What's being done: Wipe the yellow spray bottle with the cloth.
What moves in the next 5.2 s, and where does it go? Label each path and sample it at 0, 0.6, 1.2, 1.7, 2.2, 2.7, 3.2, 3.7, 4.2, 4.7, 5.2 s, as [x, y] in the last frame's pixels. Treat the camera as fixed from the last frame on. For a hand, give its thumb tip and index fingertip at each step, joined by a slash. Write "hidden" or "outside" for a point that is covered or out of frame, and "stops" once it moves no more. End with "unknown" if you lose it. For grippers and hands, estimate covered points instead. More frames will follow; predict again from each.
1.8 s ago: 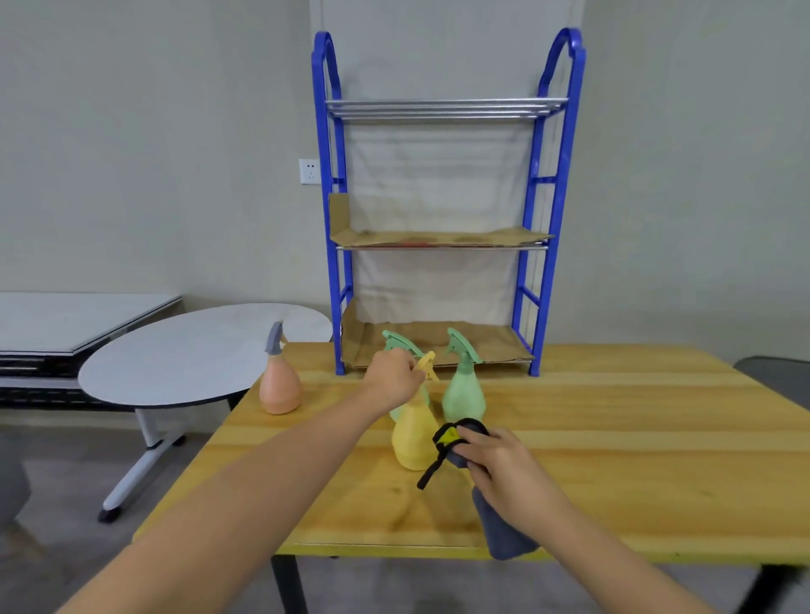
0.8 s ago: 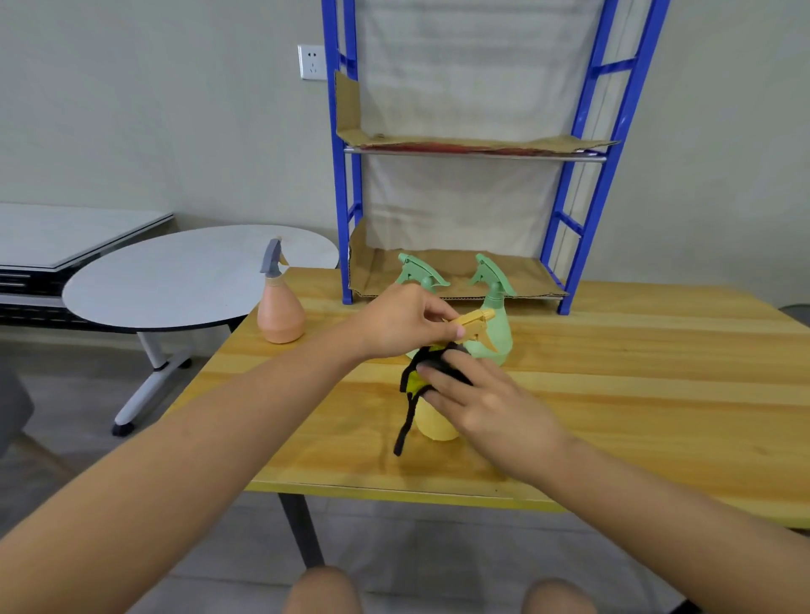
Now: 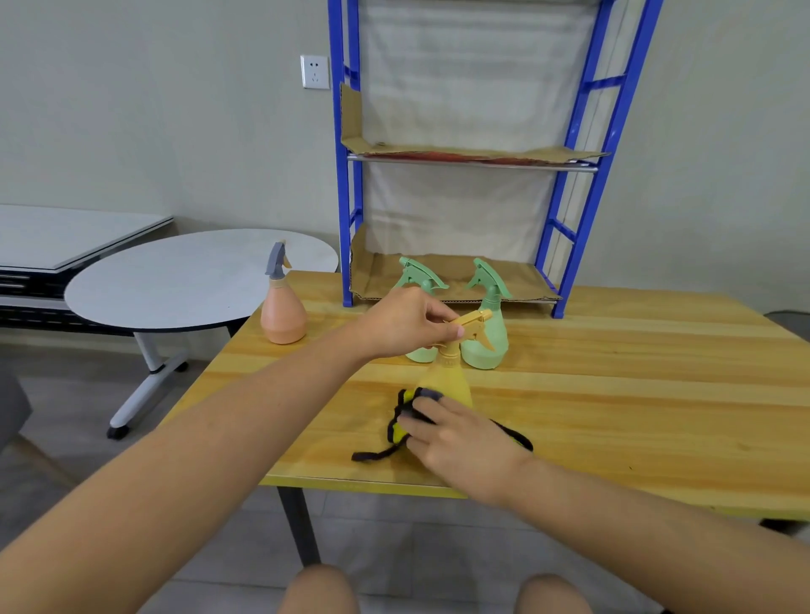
yellow spray bottle: [445, 384] [436, 416] [436, 385] [433, 384] [432, 390] [432, 403] [442, 370] [442, 397] [434, 403] [432, 408] [438, 396]
gray and yellow cloth: [420, 411] [443, 380] [455, 426] [467, 416] [482, 405] [465, 401] [439, 407] [501, 367] [470, 372] [463, 402] [491, 376]
left hand: [463, 331]/[466, 329] [459, 329]/[464, 326] [452, 329]/[455, 328] [452, 328]/[455, 328] [455, 328]/[457, 328] [462, 326]/[455, 329] [459, 328]/[452, 332] [461, 324]/[453, 347] [456, 322]/[448, 342] stops
right hand: [430, 434]/[424, 431] [465, 415]/[439, 406] [469, 446]/[450, 441] [487, 436]/[461, 426] [495, 416]/[468, 406] [479, 419]/[453, 405] [460, 443]/[436, 438] [500, 381]/[485, 357] [462, 394]/[448, 372] [463, 398]/[447, 380] [492, 385]/[478, 364]

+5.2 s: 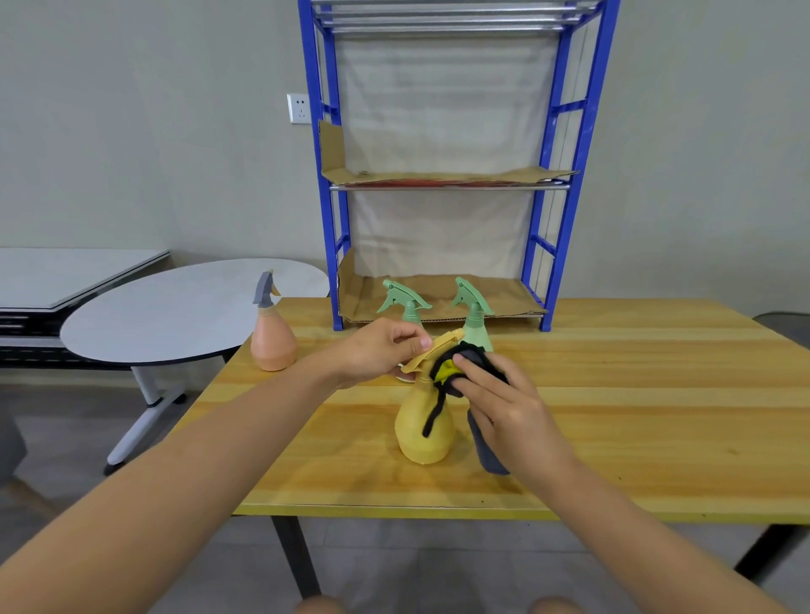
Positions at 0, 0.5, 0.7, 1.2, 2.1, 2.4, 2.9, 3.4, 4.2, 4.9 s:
yellow spray bottle: [421, 415] [426, 412] [429, 411] [432, 410] [435, 410] [436, 408] [419, 389] [420, 376] [420, 409] [418, 411]
gray and yellow cloth: [473, 392] [494, 408] [511, 402] [494, 357] [469, 398] [518, 379] [430, 419] [396, 402] [416, 461] [464, 450]
left hand: [433, 340]/[434, 356] [433, 341]/[438, 357] [433, 339]/[440, 355] [446, 430]/[414, 380] [449, 436]/[419, 383] [447, 441]/[426, 378] [465, 338]/[453, 350] [454, 344]/[422, 348] [458, 346]/[424, 359] [448, 356]/[445, 366]
right hand: [476, 401]/[460, 381] [492, 396]/[474, 377] [513, 387]/[495, 368] [493, 344]/[469, 333] [457, 379]/[431, 372] [516, 364]/[488, 352] [463, 458]/[426, 444] [414, 439]/[406, 438] [443, 503]/[411, 497] [480, 450]/[462, 459]

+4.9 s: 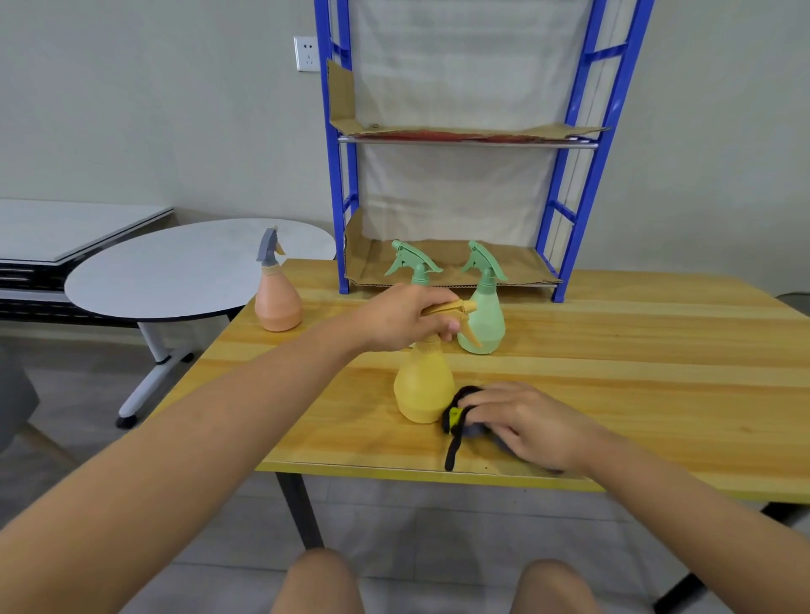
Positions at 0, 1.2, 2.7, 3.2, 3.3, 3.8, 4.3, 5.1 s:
yellow spray bottle: [425, 376] [414, 388] [422, 369] [411, 396] [410, 393] [421, 381] [420, 379] [417, 392]
gray and yellow cloth: [471, 418] [442, 383] [406, 418] [448, 380] [442, 378] [471, 410] [457, 427] [435, 379]
left hand: [460, 321]/[456, 332] [439, 314]/[434, 315] [439, 322]/[448, 319] [439, 322]/[449, 318] [439, 323]/[448, 319] [438, 323]/[447, 319] [437, 321]/[444, 319] [428, 300]/[426, 315]
right hand: [487, 419]/[468, 426] [460, 410]/[434, 395] [442, 415]/[415, 410] [459, 387]/[438, 373] [464, 404]/[443, 392] [480, 412]/[461, 407] [477, 440]/[451, 437] [446, 388]/[422, 368]

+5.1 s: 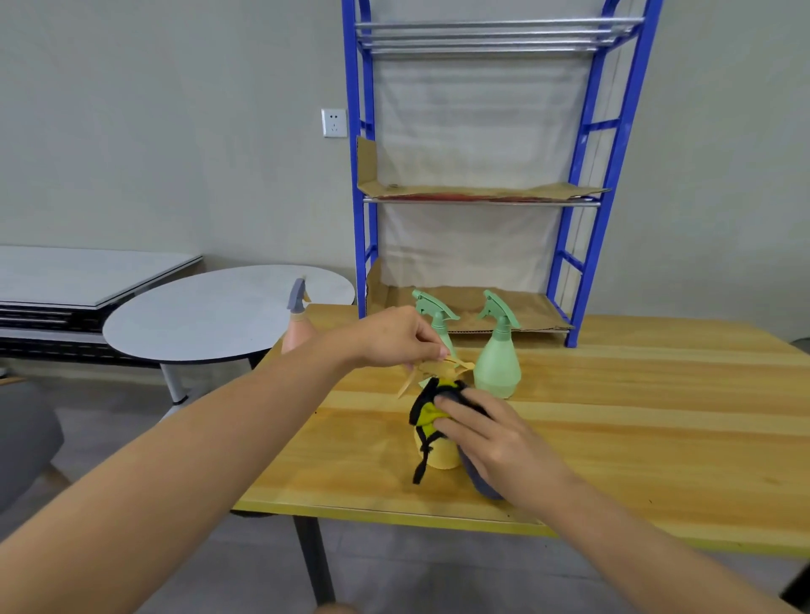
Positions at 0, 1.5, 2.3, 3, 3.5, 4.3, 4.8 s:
yellow spray bottle: [439, 437] [438, 426] [453, 433] [462, 403] [461, 378] [459, 379] [454, 380]
gray and yellow cloth: [456, 424] [486, 443] [537, 422] [533, 467] [516, 443] [502, 448] [497, 442]
left hand: [449, 348]/[446, 362] [450, 351]/[445, 370] [431, 384]/[429, 361] [461, 363]/[450, 353] [452, 358]/[455, 359] [456, 363]/[458, 363] [455, 357]/[450, 359]
right hand: [467, 433]/[443, 413] [490, 445]/[466, 421] [530, 393]/[502, 379] [529, 454]/[508, 422] [519, 427]/[505, 390] [504, 432]/[491, 394] [500, 431]/[487, 395]

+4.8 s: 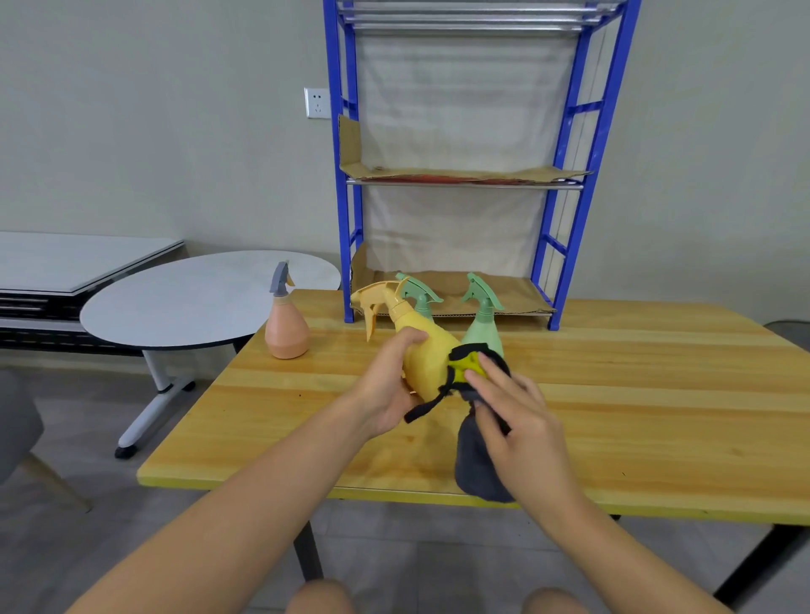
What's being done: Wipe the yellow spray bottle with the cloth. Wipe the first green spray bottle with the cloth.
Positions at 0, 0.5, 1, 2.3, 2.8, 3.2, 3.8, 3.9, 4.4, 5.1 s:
yellow spray bottle: [427, 351] [427, 353] [432, 344] [336, 309] [341, 284] [335, 295] stops
gray and yellow cloth: [476, 418] [481, 405] [484, 403] [445, 402] [454, 379] [481, 395] [446, 396] [433, 380] [419, 374] [415, 420]
green spray bottle: [421, 304] [421, 304] [421, 304] [421, 304] [421, 304] [420, 318] [430, 394] [430, 404] [417, 402] [427, 372]
left hand: [436, 337]/[432, 340] [427, 324]/[429, 340] [426, 313]/[426, 332] [360, 333]/[326, 315] [372, 325]/[351, 318] [411, 289]/[422, 285] [436, 326]/[438, 322] [440, 329]/[448, 321] [439, 329]/[451, 326] [438, 329]/[453, 326]
right hand: [479, 408]/[467, 373] [484, 404]/[467, 377] [487, 401]/[471, 375] [455, 439]/[445, 410] [458, 409]/[436, 378] [485, 430]/[459, 394] [464, 432]/[433, 406] [466, 429]/[429, 402] [440, 409]/[427, 406] [433, 452]/[424, 451]

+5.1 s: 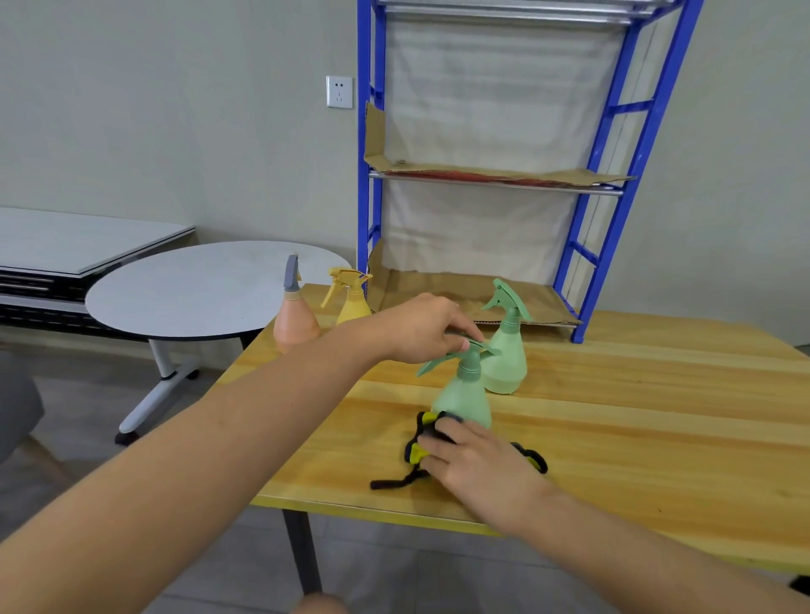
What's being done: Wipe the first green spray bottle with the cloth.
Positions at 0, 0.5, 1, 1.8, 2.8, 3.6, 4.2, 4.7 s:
gray and yellow cloth: [434, 437] [440, 421] [479, 399] [482, 420] [467, 378] [486, 395] [444, 381] [423, 384]
green spray bottle: [463, 395] [465, 386] [453, 419] [446, 405] [450, 420] [450, 413] [441, 419] [446, 399]
left hand: [466, 341]/[481, 337] [465, 340]/[483, 336] [462, 339]/[482, 337] [453, 340]/[475, 343] [459, 342]/[469, 335] [455, 320]/[465, 326] [447, 328]/[458, 335] [447, 329]/[457, 337]
right hand: [453, 473]/[442, 471] [470, 449]/[443, 437] [488, 424]/[465, 407] [489, 437]/[471, 431] [482, 407]/[458, 396] [481, 404]/[466, 382] [452, 408]/[431, 389] [441, 415]/[415, 402]

